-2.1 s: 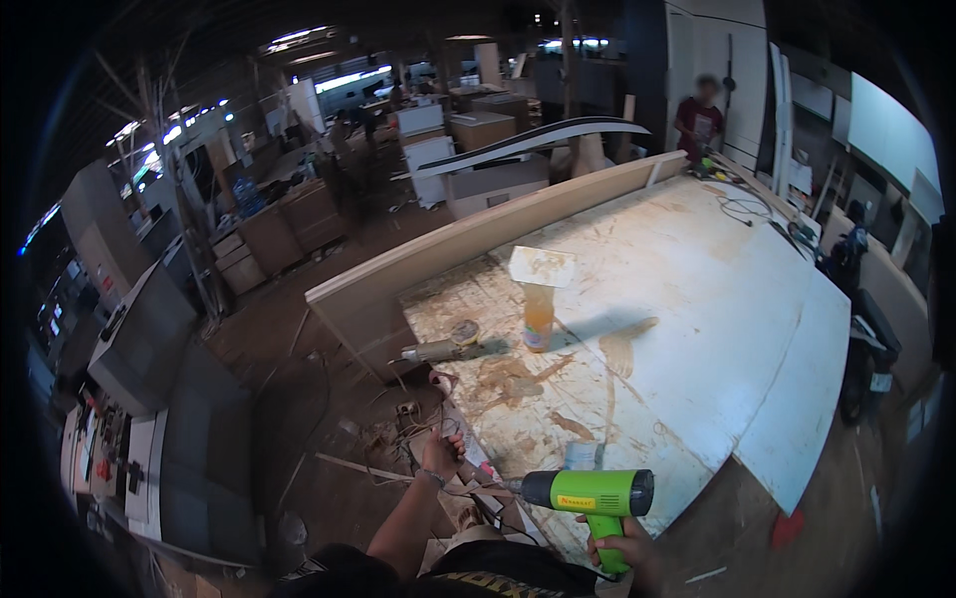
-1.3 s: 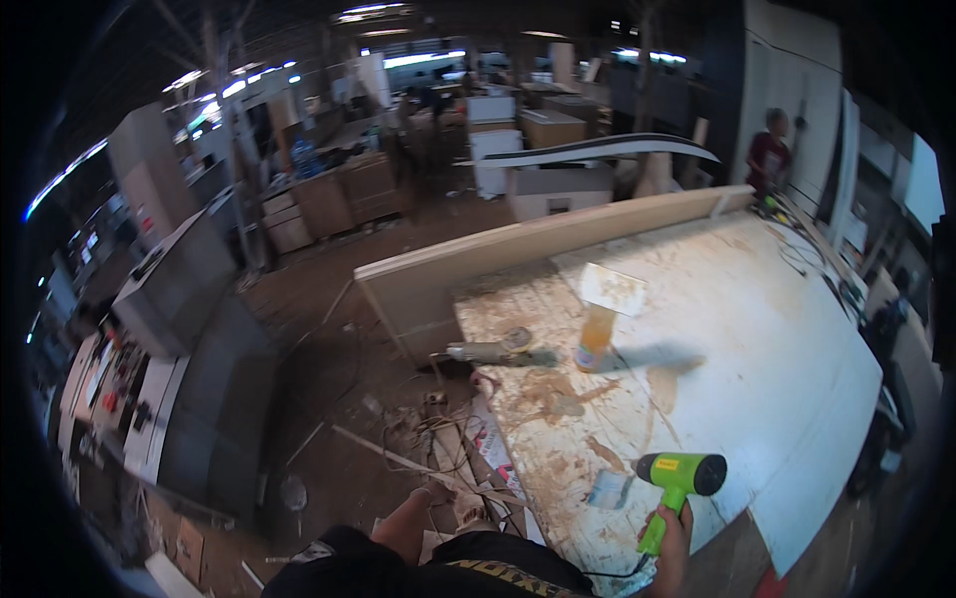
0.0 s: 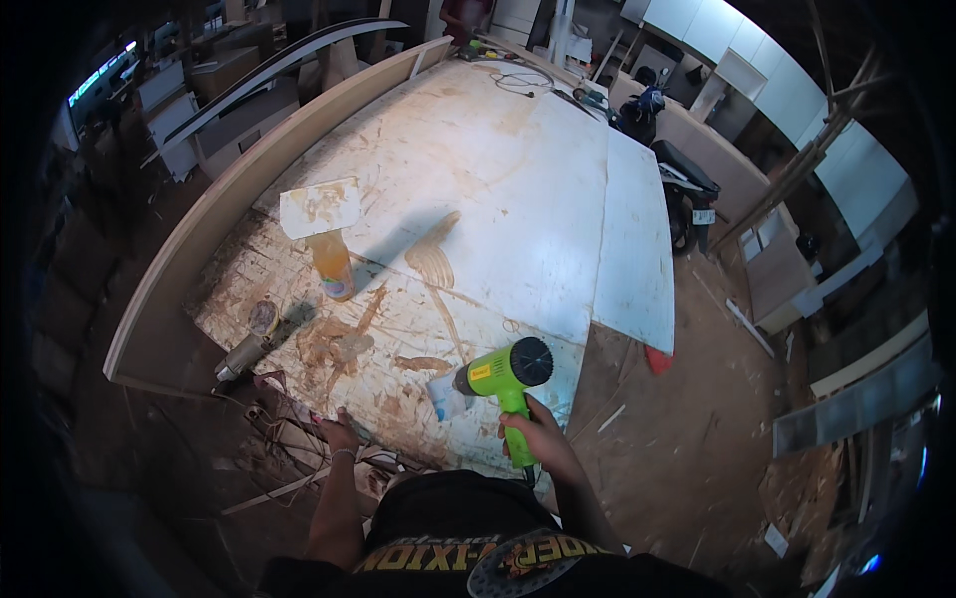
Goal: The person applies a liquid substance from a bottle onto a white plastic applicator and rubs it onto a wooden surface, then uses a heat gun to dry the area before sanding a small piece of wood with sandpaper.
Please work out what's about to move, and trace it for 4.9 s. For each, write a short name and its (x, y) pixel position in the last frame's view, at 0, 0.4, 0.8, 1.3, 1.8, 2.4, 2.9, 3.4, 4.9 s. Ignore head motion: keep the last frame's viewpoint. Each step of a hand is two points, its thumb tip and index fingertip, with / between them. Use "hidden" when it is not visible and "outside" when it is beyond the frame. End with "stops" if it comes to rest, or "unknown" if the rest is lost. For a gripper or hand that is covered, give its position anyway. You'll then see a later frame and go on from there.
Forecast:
green heat gun: (503, 377) (492, 375) (480, 395) (507, 395) (507, 384) (516, 378) (488, 378) (517, 371) (532, 374)
maroon sandpaper piece with blue backing: (447, 396) (447, 396) (447, 396) (447, 396) (447, 396) (447, 396) (444, 402) (469, 391) (461, 366)
left hand: (338, 408)/(329, 421) (342, 409)/(329, 421) (327, 416)/(317, 434) (341, 416)/(330, 434) (575, 132)/(545, 80) (403, 394)/(403, 396) (434, 406)/(427, 402) (444, 406)/(438, 404) (426, 372)/(427, 371)
right hand: (503, 416)/(501, 406) (496, 419)/(494, 406) (487, 444)/(486, 421) (515, 445)/(511, 418) (519, 435)/(515, 407) (529, 421)/(521, 399) (503, 423)/(496, 401) (524, 414)/(518, 395) (538, 420)/(534, 395)

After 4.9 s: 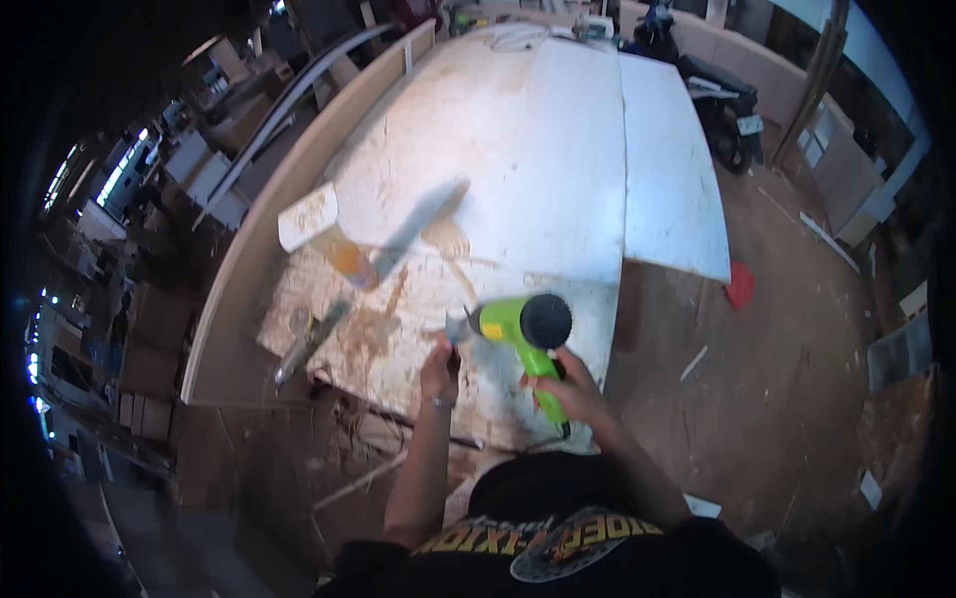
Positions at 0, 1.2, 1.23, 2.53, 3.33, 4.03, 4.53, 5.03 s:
green heat gun: (521, 326) (528, 333) (527, 332) (530, 327) (534, 326) (540, 323) stops
maroon sandpaper piece with blue backing: (456, 327) (451, 330) (452, 330) (460, 319) (468, 321) (477, 322) (468, 321) (467, 321)
right hand: (532, 376)/(531, 348) (543, 386)/(536, 353) (543, 387)/(536, 353) (543, 382)/(538, 352) (544, 379)/(542, 350) stops

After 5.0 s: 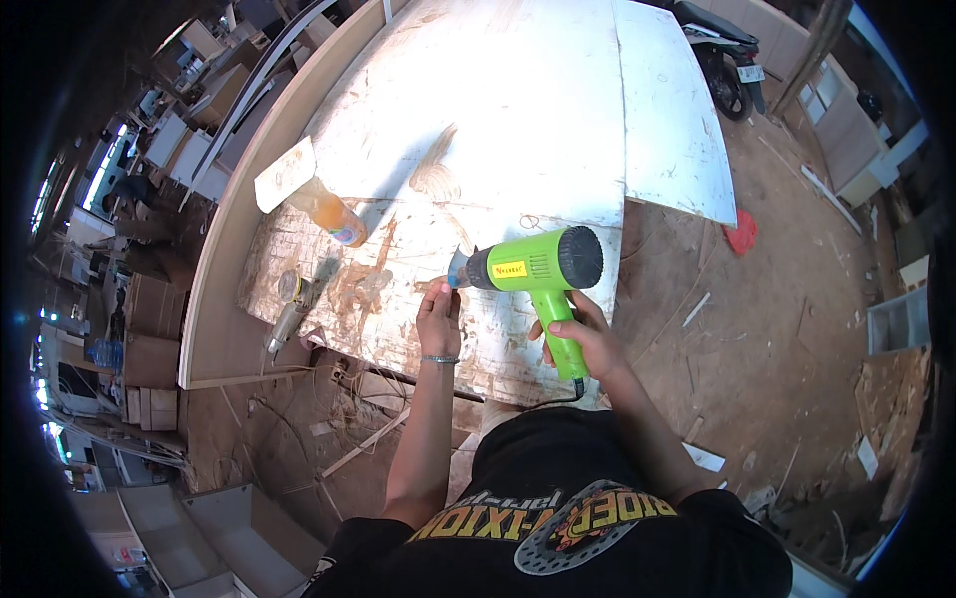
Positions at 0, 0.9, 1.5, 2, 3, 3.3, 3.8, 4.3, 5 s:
green heat gun: (539, 266) (542, 265) (541, 270) (517, 281) (573, 252) (587, 247) (594, 267) stops
maroon sandpaper piece with blue backing: (457, 269) (459, 269) (467, 283) (465, 294) (450, 290) (435, 320) (443, 329) (483, 295) (382, 333)
left hand: (444, 289)/(443, 285) (442, 285)/(440, 282) (452, 300)/(449, 297) (457, 318)/(459, 316) (438, 299)/(436, 298) (420, 330)/(422, 329) (429, 335)/(431, 336) (466, 305)/(467, 305) (358, 340)/(363, 335)
right hand: (553, 327)/(543, 290) (554, 323)/(546, 289) (554, 322)/(549, 295) (533, 328)/(529, 303) (589, 293)/(573, 281) (591, 281)/(578, 267) (577, 295)/(578, 293) (489, 309)/(499, 291) (413, 337)/(404, 327)

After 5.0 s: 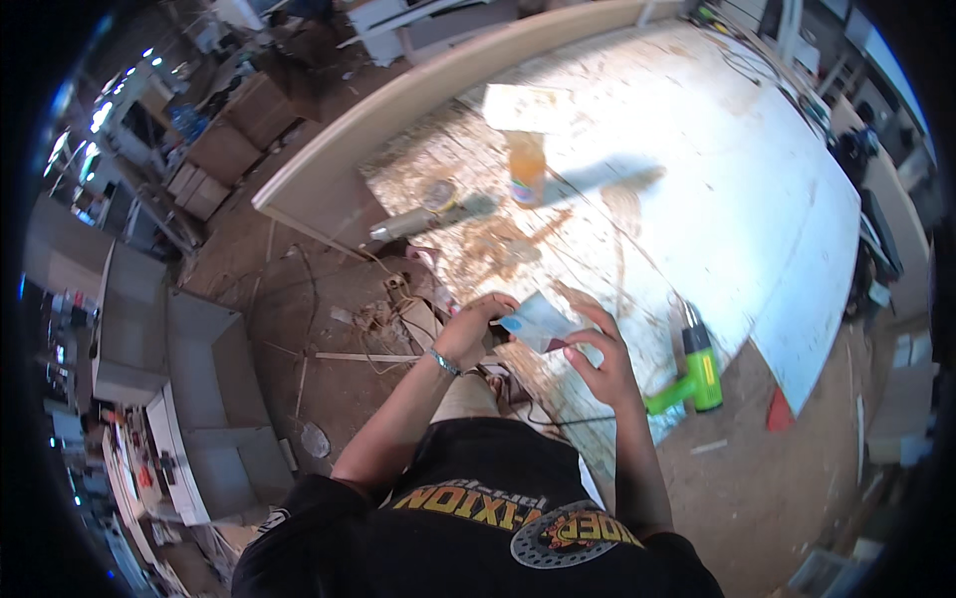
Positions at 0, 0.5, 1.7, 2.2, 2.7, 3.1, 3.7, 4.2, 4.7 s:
maroon sandpaper piece with blue backing: (538, 321) (500, 261) (473, 225) hidden hidden hidden (439, 195) (474, 214) hidden
left hand: (505, 308)/(513, 307) (437, 240)/(443, 244) (431, 192)/(427, 191) (472, 195)/(466, 171) (484, 195)/(481, 171) (476, 174)/(476, 150) (471, 172)/(470, 149) (450, 173)/(445, 165) (429, 208)/(432, 212)
right hand: (569, 348)/(568, 335) (494, 226)/(501, 224) (467, 197)/(475, 198) (515, 269)/(523, 273) (538, 323)/(543, 329) (538, 330)/(530, 339) (526, 345)/(524, 345) (505, 318)/(507, 312) (409, 164)/(422, 148)

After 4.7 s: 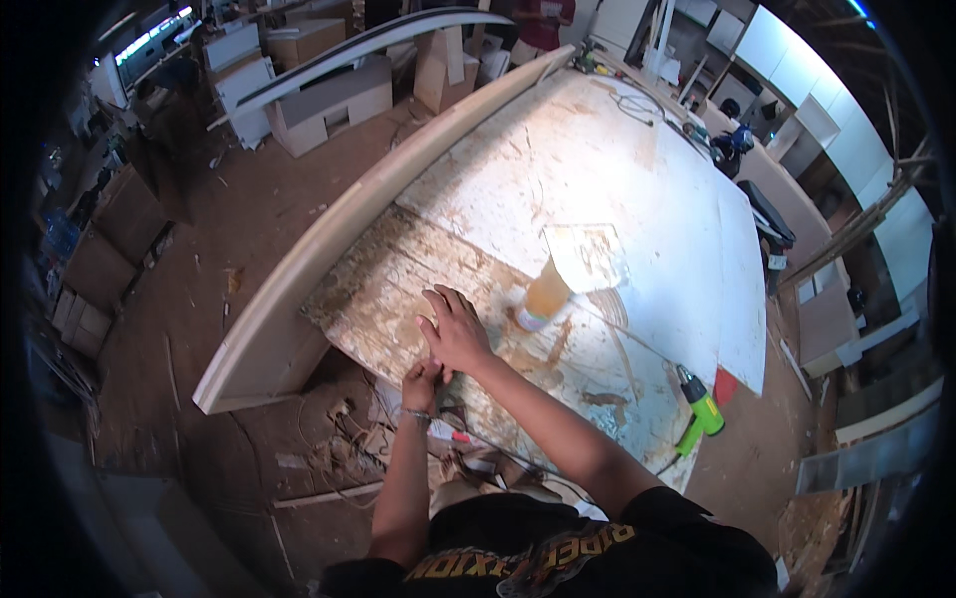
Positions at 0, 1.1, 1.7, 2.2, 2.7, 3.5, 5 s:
maroon sandpaper piece with blue backing: hidden (456, 343) (473, 347) (510, 345) (548, 343) (548, 343) hidden
left hand: (440, 359)/(444, 363) (408, 586)/(417, 585) (373, 579)/(376, 576) (240, 573)/(246, 577) (111, 415)/(116, 411) (134, 290)/(138, 292) (178, 151)/(178, 154)
right hand: (428, 322)/(435, 296) (450, 362)/(456, 323) (452, 365)/(464, 332) (380, 313)/(405, 290) (175, 233)/(179, 227) (151, 228)/(156, 229) (220, 146)/(225, 147)

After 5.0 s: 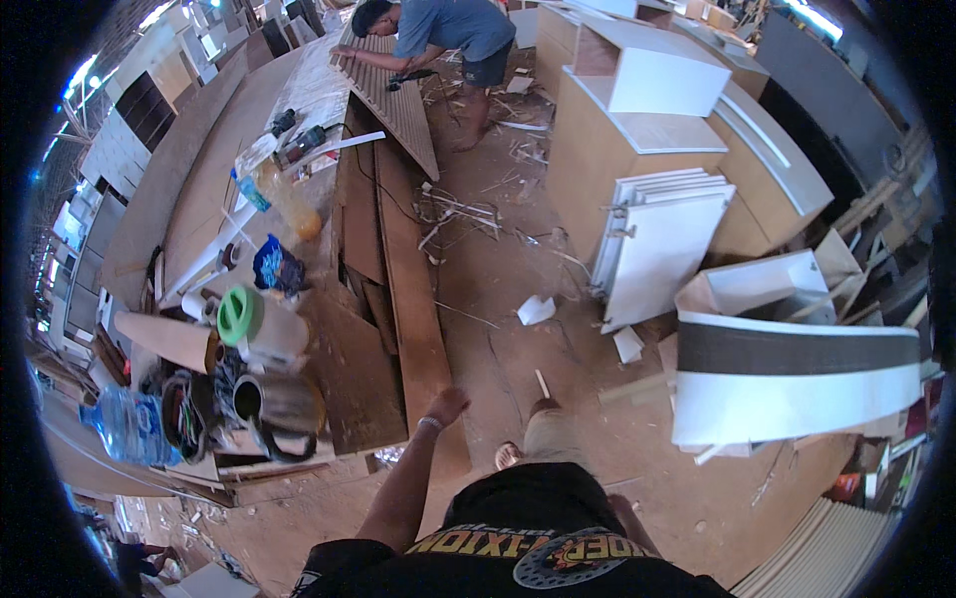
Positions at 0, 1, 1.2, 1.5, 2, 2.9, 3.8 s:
left hand: (463, 402)/(460, 402) (451, 132)/(456, 135) (507, 55)/(510, 59) (557, 16)/(562, 18) (546, 58)/(550, 59) (491, 19)/(491, 21) (437, 35)/(438, 36)
right hand: (595, 506)/(601, 503) (529, 59)/(532, 66) (548, 30)/(552, 35) (570, 43)/(572, 48) (575, 63)/(580, 69) (534, 5)/(537, 9) outside

